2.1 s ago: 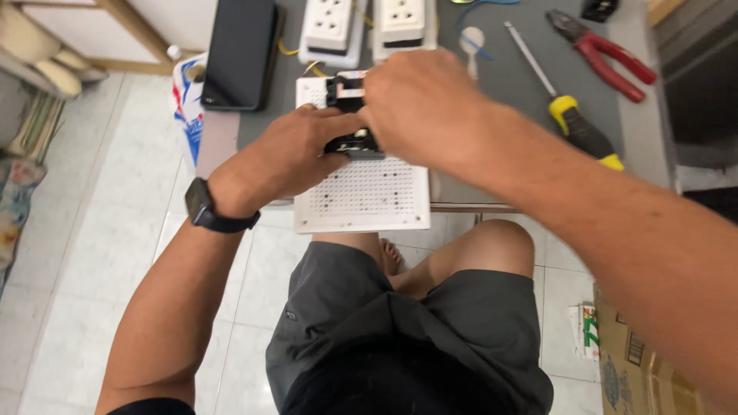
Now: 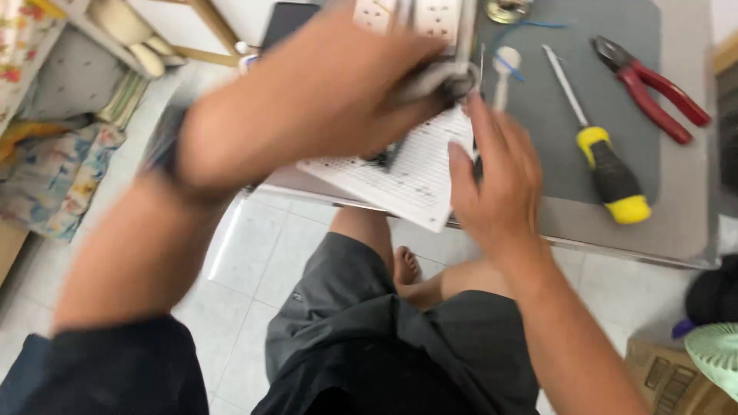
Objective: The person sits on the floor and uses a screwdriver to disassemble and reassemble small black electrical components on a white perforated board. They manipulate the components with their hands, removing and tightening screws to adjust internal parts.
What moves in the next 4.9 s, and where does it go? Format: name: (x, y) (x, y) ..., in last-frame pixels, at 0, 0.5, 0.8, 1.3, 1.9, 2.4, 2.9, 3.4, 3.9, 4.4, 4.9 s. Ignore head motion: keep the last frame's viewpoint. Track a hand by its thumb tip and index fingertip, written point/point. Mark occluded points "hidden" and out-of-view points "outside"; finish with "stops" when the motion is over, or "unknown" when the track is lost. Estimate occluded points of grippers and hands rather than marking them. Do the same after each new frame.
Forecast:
white perforated board with mounted breakers: (398, 156) (372, 154) (354, 154) (363, 148) (372, 149) (381, 146) stops
black circuit breaker with white label: hidden (292, 184) (268, 157) (354, 183) (357, 180) (361, 185) (366, 188) stops
small black screwdriver: (481, 78) (447, 124) (454, 127) (459, 172) (472, 148) (485, 149) (482, 150) (483, 154) (486, 151) (480, 162) (471, 169)
right hand: (462, 145)/(471, 106) (436, 138)/(452, 100) (444, 153)/(459, 120) (452, 161)/(462, 167) (467, 149)/(475, 145) (495, 154)/(488, 144) (491, 156)/(487, 149) (484, 153)/(487, 146) (492, 147)/(493, 142) (482, 154)/(484, 154) (470, 160)/(470, 161)

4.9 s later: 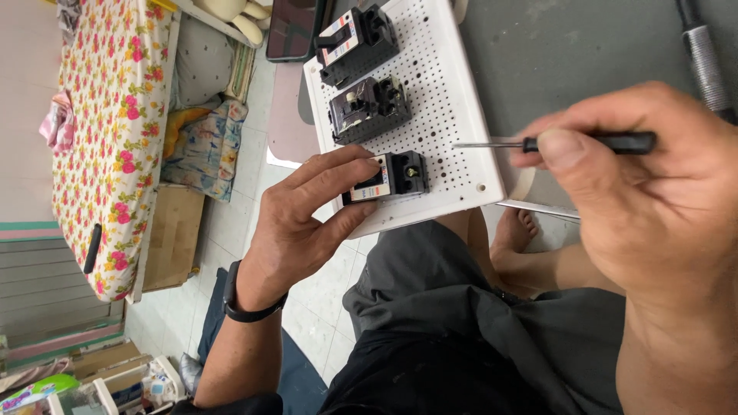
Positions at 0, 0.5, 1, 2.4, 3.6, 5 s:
white perforated board with mounted breakers: (402, 115) (381, 123) (360, 135) (324, 137) (367, 137) hidden
black circuit breaker with white label: (381, 179) (377, 182) (369, 185) (341, 209) (367, 188) hidden
small black screwdriver: (548, 144) (455, 155) (442, 141) hidden hidden hidden
left hand: (371, 206)/(374, 168) (371, 212)/(372, 173) (367, 213)/(364, 172) (364, 212)/(367, 192) (360, 216)/(352, 168) unknown
right hand: (543, 128)/(549, 126) (453, 142)/(447, 118) (425, 141)/(423, 116) (411, 178)/(409, 183) (445, 182)/(469, 230) (559, 326)/(544, 327)

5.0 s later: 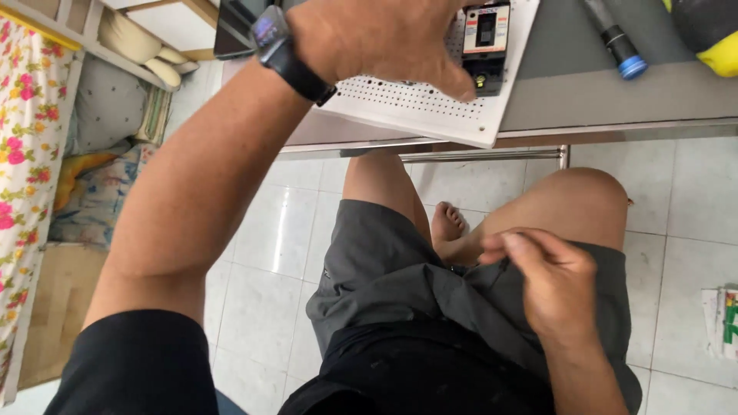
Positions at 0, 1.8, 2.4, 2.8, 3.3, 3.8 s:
right hand: (513, 237)/(501, 243) (523, 126)/(515, 118) (523, 114)/(518, 102) (524, 120)/(520, 109) (520, 116)/(515, 107) (511, 123)/(507, 113)

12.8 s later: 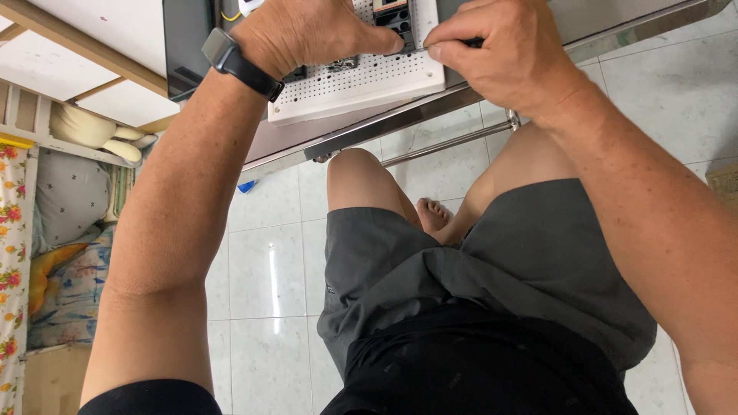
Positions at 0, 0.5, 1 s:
small black screwdriver: (441, 46) (439, 43) (463, 19)
right hand: (437, 41)/(430, 52) (442, 34)/(434, 52) (478, 19)/(444, 12)

